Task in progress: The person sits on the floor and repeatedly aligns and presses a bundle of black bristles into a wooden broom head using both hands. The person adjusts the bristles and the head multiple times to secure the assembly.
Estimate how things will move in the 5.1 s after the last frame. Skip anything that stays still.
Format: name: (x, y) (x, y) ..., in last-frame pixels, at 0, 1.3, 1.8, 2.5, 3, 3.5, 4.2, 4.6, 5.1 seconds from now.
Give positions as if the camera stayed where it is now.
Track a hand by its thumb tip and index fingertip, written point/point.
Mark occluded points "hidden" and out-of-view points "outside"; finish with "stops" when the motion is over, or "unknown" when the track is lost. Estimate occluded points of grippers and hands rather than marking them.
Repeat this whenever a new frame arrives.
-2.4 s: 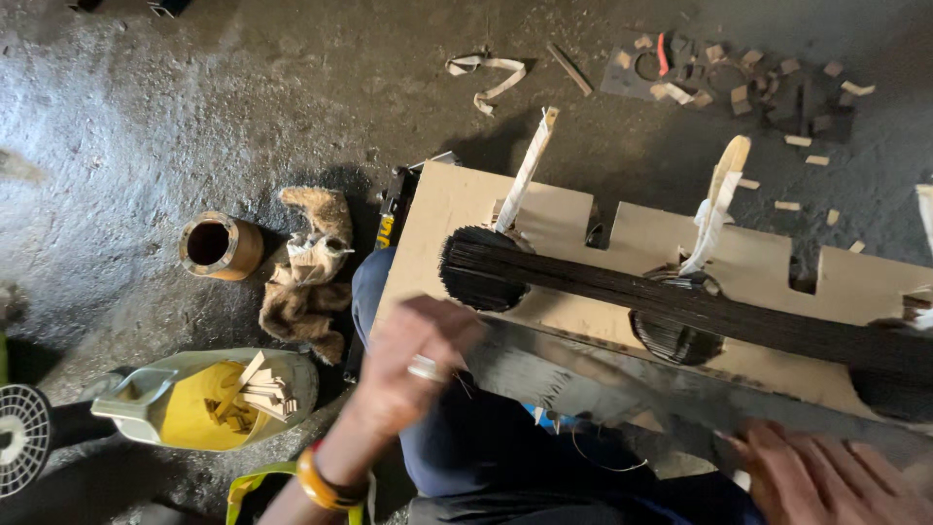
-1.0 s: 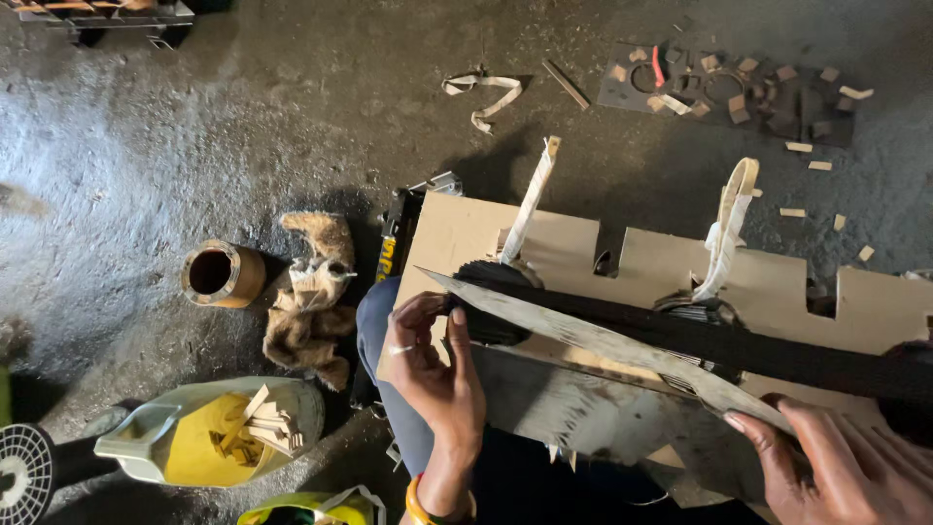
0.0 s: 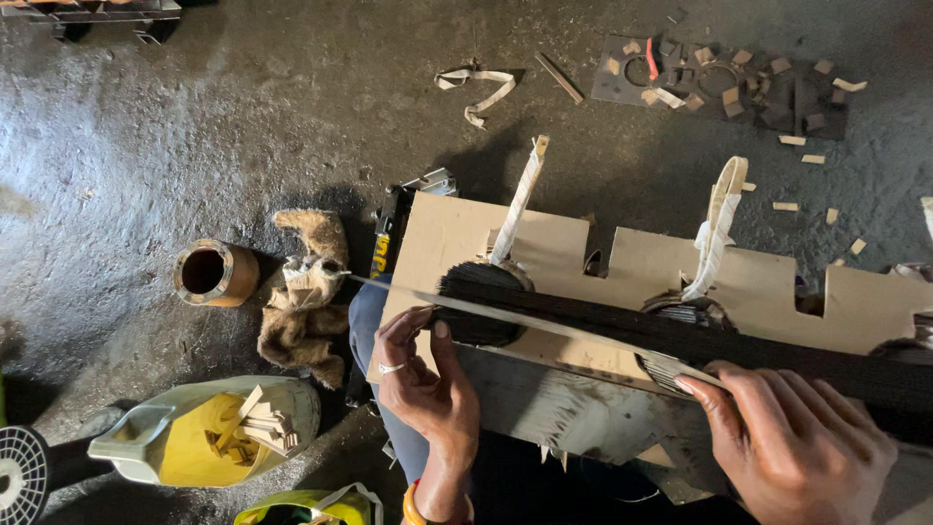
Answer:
thin grey metal strip: (598, 338) (686, 367) (716, 378) (713, 370) hidden hidden hidden hidden hidden
left hand: (435, 324)/(422, 311) (473, 313)/(463, 311) (668, 373)/(680, 358) (624, 363)/(676, 320) (622, 369)/(692, 285) (640, 373)/(720, 281) (638, 434)/(694, 405) (617, 481)/(623, 395) (622, 478)/(614, 389)
right hand: (701, 383)/(730, 381) (776, 387)/(809, 387) (787, 392)/(813, 401) (778, 396)/(814, 373) (798, 377)/(727, 350) (814, 371)/(728, 351) (775, 434)/(758, 408) (682, 487)/(717, 417) (674, 492)/(734, 428)

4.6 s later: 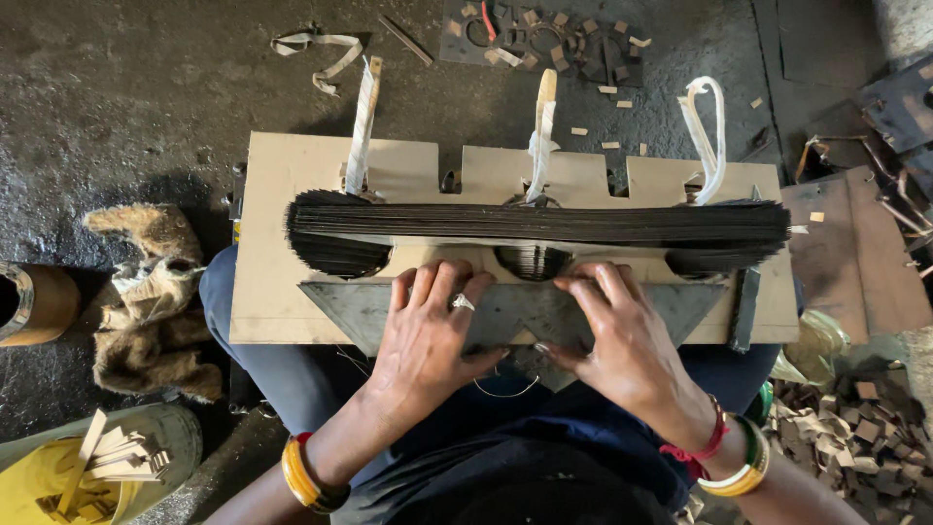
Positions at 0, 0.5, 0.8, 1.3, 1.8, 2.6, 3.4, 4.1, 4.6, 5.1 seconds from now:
thin grey metal strip: (513, 309) (520, 303) (546, 310) (585, 280) (574, 236) (549, 245) (529, 231) (523, 233) hidden hidden
left hand: (497, 355)/(486, 277) (500, 351)/(479, 275) (476, 338)/(491, 311) (498, 317)/(527, 281) (535, 250)/(571, 227) (524, 258)/(535, 222) (420, 246)/(440, 222) (427, 255)/(431, 236) (501, 334)/(487, 276) (508, 353)/(491, 281)
right hand: (547, 347)/(561, 280) (540, 348)/(569, 279) (619, 334)/(611, 295) (797, 231)/(781, 229) (797, 214)/(790, 210) (797, 230)/(764, 227) (664, 232)/(581, 243) (626, 237)/(561, 241) (581, 287)/(570, 253) (553, 344)/(573, 283)

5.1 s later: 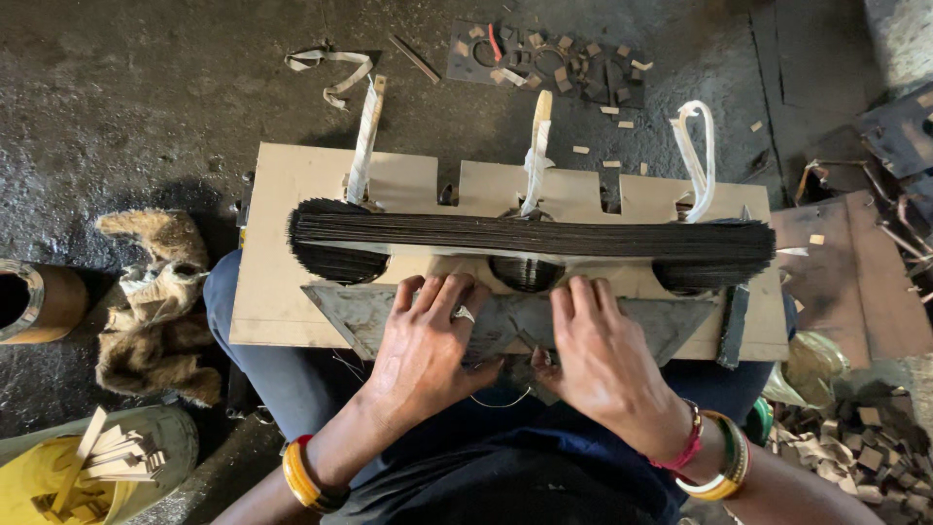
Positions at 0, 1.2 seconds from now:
left hand: (494, 366)/(480, 295) (303, 304)/(304, 292)
right hand: (540, 359)/(562, 299) (591, 364)/(596, 338)

